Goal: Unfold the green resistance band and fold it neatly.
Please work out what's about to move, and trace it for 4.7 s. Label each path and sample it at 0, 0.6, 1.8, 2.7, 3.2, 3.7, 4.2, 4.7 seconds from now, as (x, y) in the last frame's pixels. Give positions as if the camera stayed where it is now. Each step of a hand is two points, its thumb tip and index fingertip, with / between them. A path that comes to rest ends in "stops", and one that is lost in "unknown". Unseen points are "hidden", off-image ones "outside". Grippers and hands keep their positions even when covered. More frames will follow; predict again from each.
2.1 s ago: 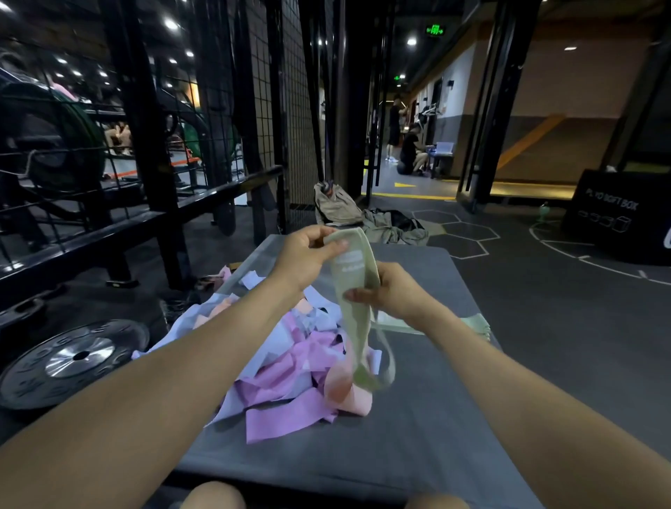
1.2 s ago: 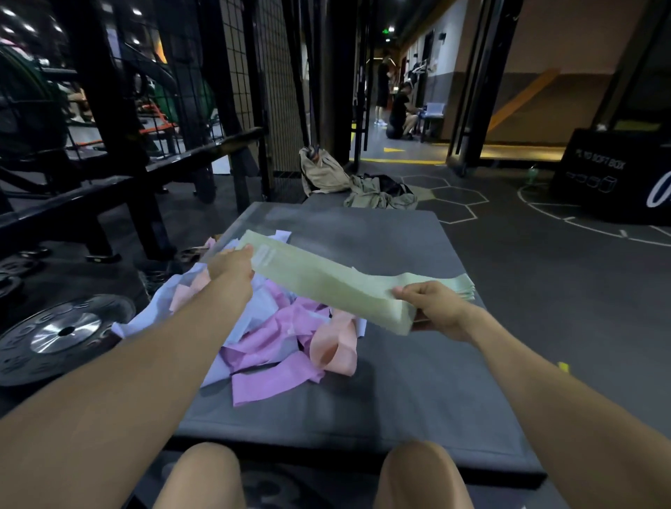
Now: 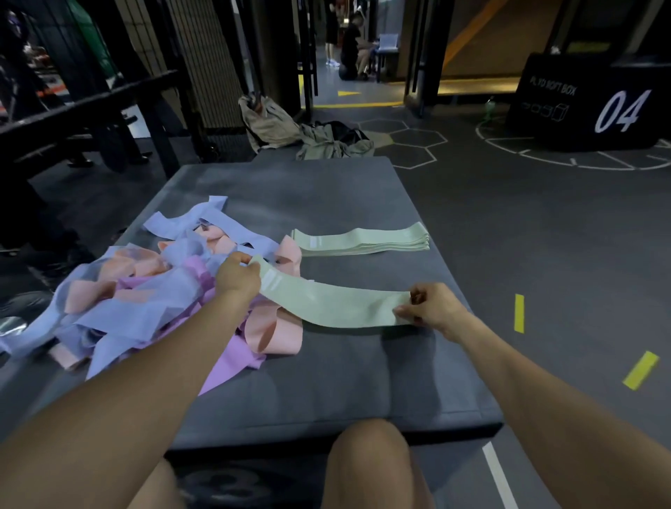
green resistance band: (333, 305) (355, 229) (356, 237) (381, 235) (352, 240) (361, 239) stops
pile of blue, pink and purple bands: (157, 294) (157, 294) (157, 294) (157, 294) (157, 294) (157, 294) (123, 306) (101, 277)
left hand: (251, 263)/(253, 261) (269, 217)/(263, 223) (286, 229)/(290, 232) (298, 216)/(300, 209) (321, 247)/(329, 239) (197, 255)/(199, 239) (135, 355)/(110, 319) (69, 290)/(59, 278)
right hand: (393, 313)/(409, 308) (426, 217)/(430, 232) (415, 219)/(426, 216) (329, 245)/(331, 222) (360, 243)/(360, 237) (231, 274)/(241, 252) (160, 349)/(154, 328) (186, 222)/(172, 214)

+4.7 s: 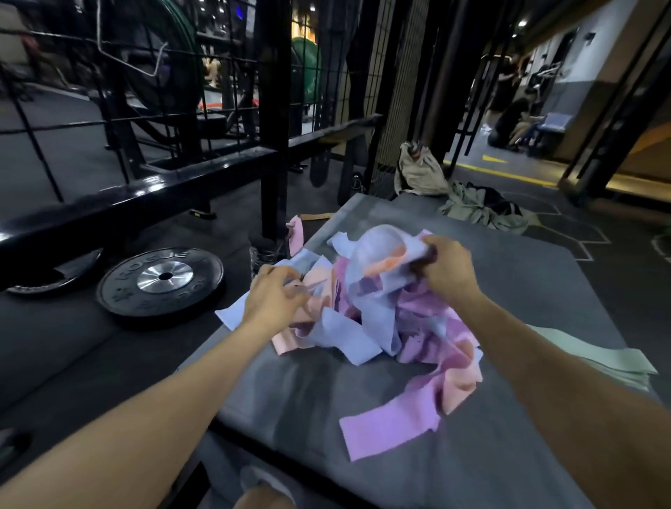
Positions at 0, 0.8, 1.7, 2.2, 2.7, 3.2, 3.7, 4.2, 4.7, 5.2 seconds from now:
green resistance band: hidden hidden hidden (326, 238) (382, 199) (443, 219) (542, 305) (591, 412) (582, 381) (574, 462)
pile of blue, pink and purple bands: (372, 304) (362, 334) (354, 337) (362, 330) (391, 334) (383, 346) (390, 337) (342, 304) stops
left hand: (305, 290)/(298, 276) (308, 301)/(299, 297) (286, 290)/(298, 271) (326, 227)/(320, 226) (373, 192)/(369, 181) (366, 260)/(374, 245) (463, 283)/(451, 251) (639, 448)/(581, 373) (524, 374)/(527, 356) (493, 342)/(513, 366)
right hand: (423, 270)/(413, 258) (372, 312)/(365, 279) (338, 265)/(333, 258) (362, 234)/(354, 230) (400, 207)/(391, 212) (506, 200)/(492, 199) (612, 208)/(588, 193) outside (642, 420)/(635, 404) (663, 425)/(670, 452)

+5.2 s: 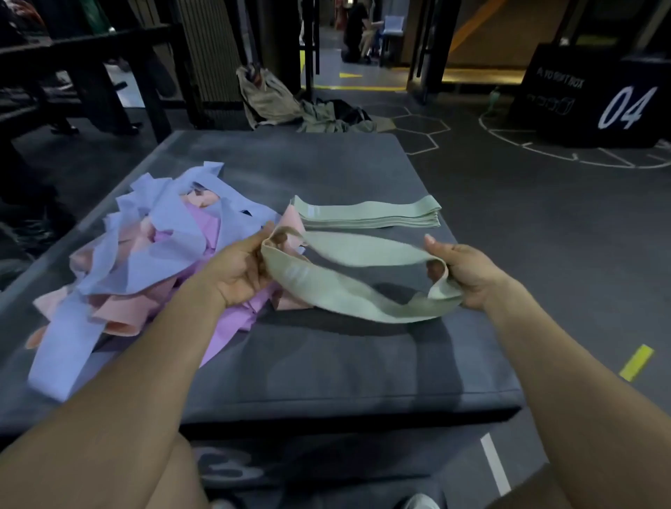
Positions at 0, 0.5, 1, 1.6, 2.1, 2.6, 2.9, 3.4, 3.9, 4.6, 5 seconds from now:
green resistance band: (362, 299) (340, 295) (355, 272) (360, 278) (364, 231) (373, 203) (369, 209) (388, 204) (372, 204) (356, 211) (367, 212)
left hand: (276, 224)/(292, 238) (290, 265)/(279, 247) (280, 238)/(274, 251) (274, 236)/(273, 253) (270, 194)/(274, 214) (310, 168)/(308, 178) (306, 186)/(300, 198) (295, 196)/(298, 196) (284, 206)/(285, 203) (347, 217)/(344, 179) (348, 232)/(346, 209)
right hand: (420, 241)/(424, 259) (419, 321)/(404, 295) (427, 268)/(431, 261) (454, 252)/(450, 257) (459, 217)/(451, 223) (444, 179)/(442, 188) (442, 185)/(443, 192) (332, 214)/(334, 195) (317, 217)/(319, 202) (362, 224)/(364, 193) (385, 229)/(385, 209)

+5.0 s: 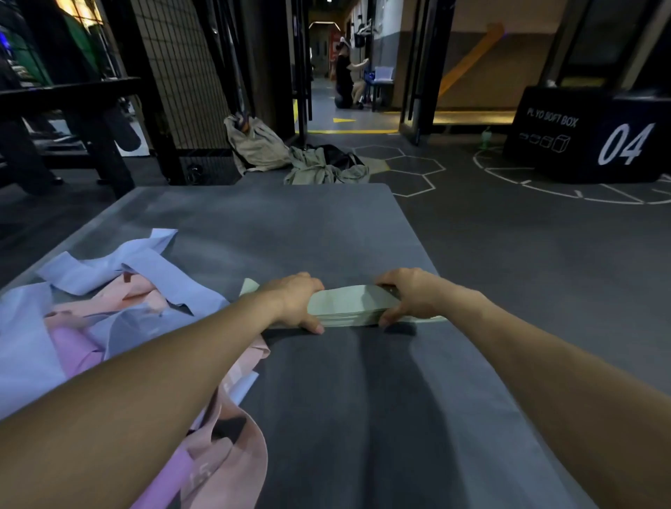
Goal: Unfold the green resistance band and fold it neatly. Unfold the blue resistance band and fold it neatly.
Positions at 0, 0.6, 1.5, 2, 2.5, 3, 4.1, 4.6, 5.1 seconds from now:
green resistance band: (351, 299) (377, 299) (370, 299) (371, 297) (371, 296) (342, 310) stops
pink resistance band: (231, 430) (231, 430) (231, 430) (231, 430) (231, 430) (240, 406) (124, 229) (135, 289) (135, 289)
left hand: (325, 330)/(324, 292) (383, 327)/(369, 282) (264, 324)/(254, 261) (259, 317)/(259, 277) (261, 315)/(262, 278) (225, 316)/(229, 289) (6, 243)/(3, 216) outside outside
right hand: (376, 324)/(376, 292) (429, 326)/(411, 289) (282, 328)/(290, 289) (285, 326)/(290, 294) (288, 323)/(294, 290) (251, 340)/(257, 313) (26, 121)/(39, 121) (32, 343)/(48, 345) outside

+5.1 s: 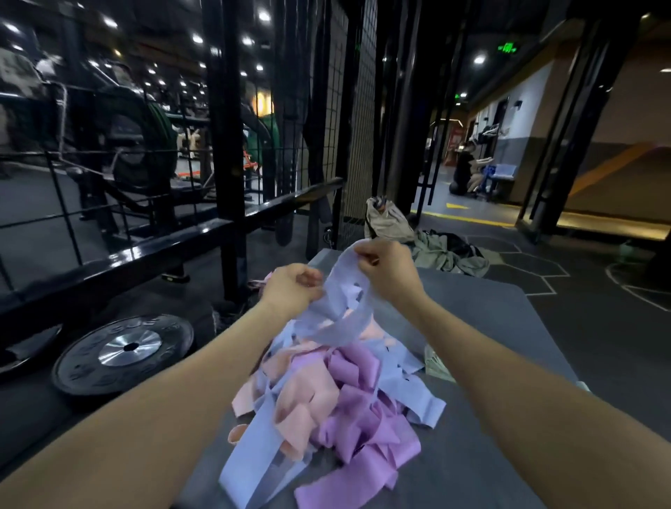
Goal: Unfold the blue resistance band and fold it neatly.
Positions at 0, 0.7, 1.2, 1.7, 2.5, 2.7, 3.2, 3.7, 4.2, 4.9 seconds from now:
blue resistance band: (344, 294) (513, 402) (545, 476) (553, 449) (565, 464) (567, 461) (568, 465) (559, 485) stops
blue resistance band: hidden hidden (441, 397) (441, 397) (441, 397) (441, 397) (441, 397) (441, 397) (396, 367) (448, 398)
left hand: (319, 293)/(322, 280) (464, 339)/(469, 353) (504, 400)/(488, 386) (509, 448)/(495, 449) (433, 393)/(429, 384) (429, 389)/(431, 381) (436, 400)/(434, 387) (385, 384)/(394, 363) (353, 377)/(356, 351) (390, 352)/(396, 352)
right hand: (370, 263)/(364, 267) (512, 335)/(498, 328) (518, 384)/(518, 390) (593, 420)/(588, 425) (647, 470)/(639, 468) (637, 467)/(628, 464) (630, 469)/(633, 458) (440, 393)/(444, 384) (397, 364)/(405, 374) (431, 353)/(428, 353)

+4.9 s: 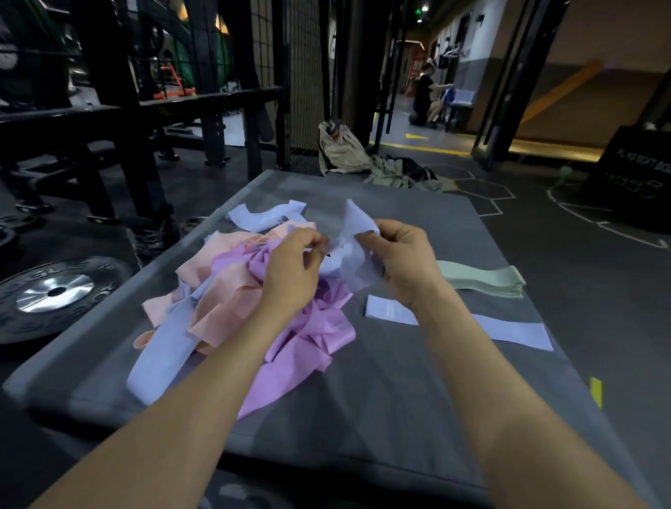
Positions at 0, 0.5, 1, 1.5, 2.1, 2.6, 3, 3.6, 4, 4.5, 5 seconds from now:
blue resistance band: (354, 247) (401, 287) (411, 317) (432, 269) (465, 373) (459, 383) (478, 380) (473, 389) (491, 373) (479, 316) (476, 321)
left hand: (317, 240)/(324, 240) (360, 238)/(358, 250) (348, 224)/(348, 235) (385, 264)/(379, 260) (389, 331)/(387, 313) (360, 330)/(364, 316) (358, 318)/(378, 326) (353, 335)/(347, 314) (382, 295)/(376, 284) (378, 281)/(372, 274) (369, 290)/(368, 285)
right hand: (357, 233)/(353, 231) (415, 230)/(411, 247) (442, 249)/(441, 261) (464, 259)/(475, 272) (508, 354)/(515, 367) (517, 388)/(517, 371) (562, 379)/(536, 373) (552, 393)/(560, 382) (554, 353)/(561, 352) (542, 321)/(551, 320) (556, 324)/(551, 329)

